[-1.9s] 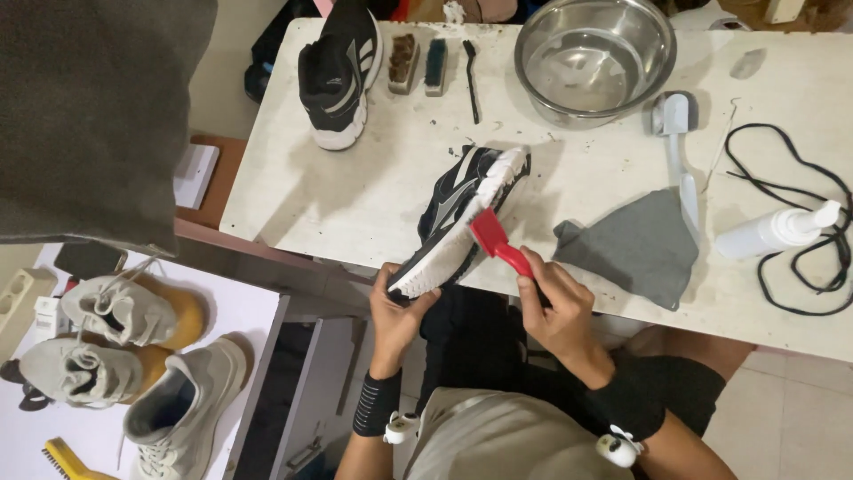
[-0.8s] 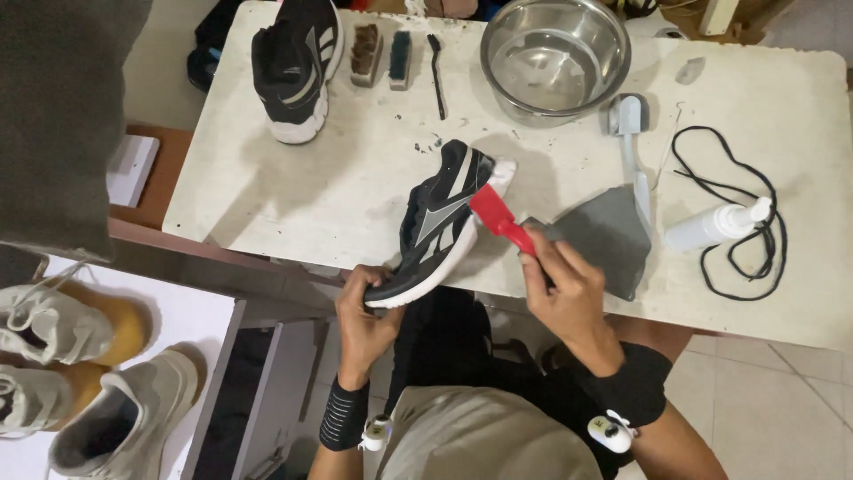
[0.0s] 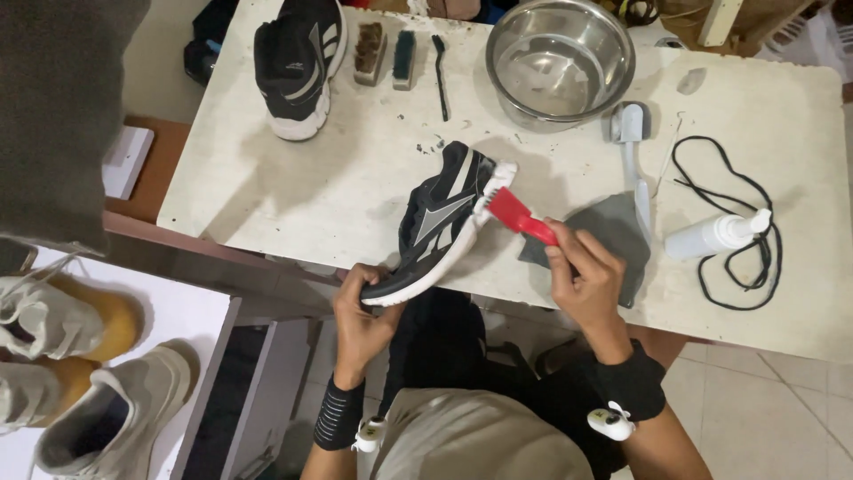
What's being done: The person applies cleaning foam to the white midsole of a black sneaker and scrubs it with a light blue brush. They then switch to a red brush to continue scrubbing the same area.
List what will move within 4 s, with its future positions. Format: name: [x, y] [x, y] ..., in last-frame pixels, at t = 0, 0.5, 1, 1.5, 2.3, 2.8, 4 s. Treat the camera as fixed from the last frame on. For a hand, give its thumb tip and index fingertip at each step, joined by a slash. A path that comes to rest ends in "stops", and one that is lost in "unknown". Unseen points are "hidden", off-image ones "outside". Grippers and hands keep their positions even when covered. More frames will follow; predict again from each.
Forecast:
red scrubbing brush: [528, 224] [525, 226] [515, 238] [514, 237] [510, 217] [519, 215] [509, 240]
right hand: [549, 244]/[544, 224] [544, 244]/[540, 222] [527, 262]/[528, 241] [528, 263]/[528, 239] [521, 238]/[523, 216] [532, 239]/[535, 215] [522, 262]/[521, 244]

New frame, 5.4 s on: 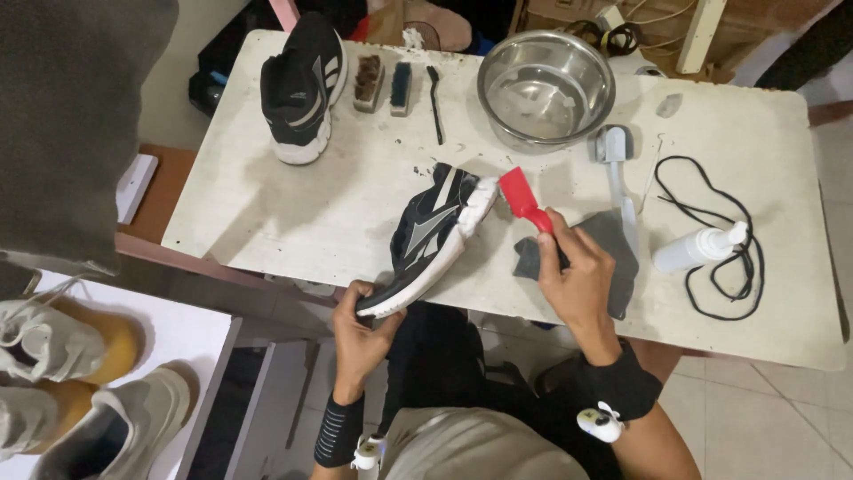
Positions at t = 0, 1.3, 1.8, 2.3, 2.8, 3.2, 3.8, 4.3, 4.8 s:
black sneaker with white sole: [428, 241] [439, 247] [442, 249] [446, 256] [443, 253] [447, 254] [444, 257] [448, 258] [453, 262]
red scrubbing brush: [536, 216] [548, 205] [550, 209] [546, 247] [535, 258] [522, 275] [531, 269] [557, 204] [560, 198]
right hand: [545, 235]/[544, 212] [563, 216]/[557, 194] [564, 222]/[556, 201] [564, 256]/[557, 241] [548, 279]/[543, 259] [540, 300]/[531, 280] [552, 285]/[546, 259] [578, 204]/[572, 187] [580, 189]/[564, 185]

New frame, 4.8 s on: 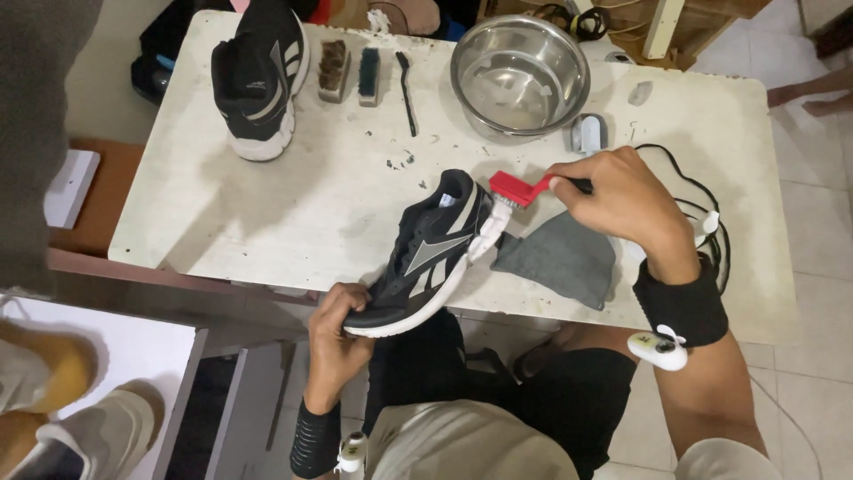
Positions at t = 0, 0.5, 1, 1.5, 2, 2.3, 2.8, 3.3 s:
black sneaker with white sole: [429, 259] [424, 253] [415, 243] stops
red scrubbing brush: [537, 189] [540, 202] [529, 208] [529, 231] [572, 198] [581, 163] [549, 95] [543, 109]
left hand: [365, 322]/[363, 317] [374, 311]/[362, 315] [378, 305]/[352, 306] [376, 310]/[350, 302] [376, 310]/[353, 298] [379, 309]/[355, 297] [378, 311]/[354, 302] [378, 310]/[355, 305]
right hand: [557, 179]/[539, 175] [552, 187]/[533, 181] [551, 218]/[538, 204] [556, 243]/[542, 226] [595, 207]/[586, 219] [602, 188]/[589, 161] [555, 103]/[550, 103] [570, 124]/[596, 83]

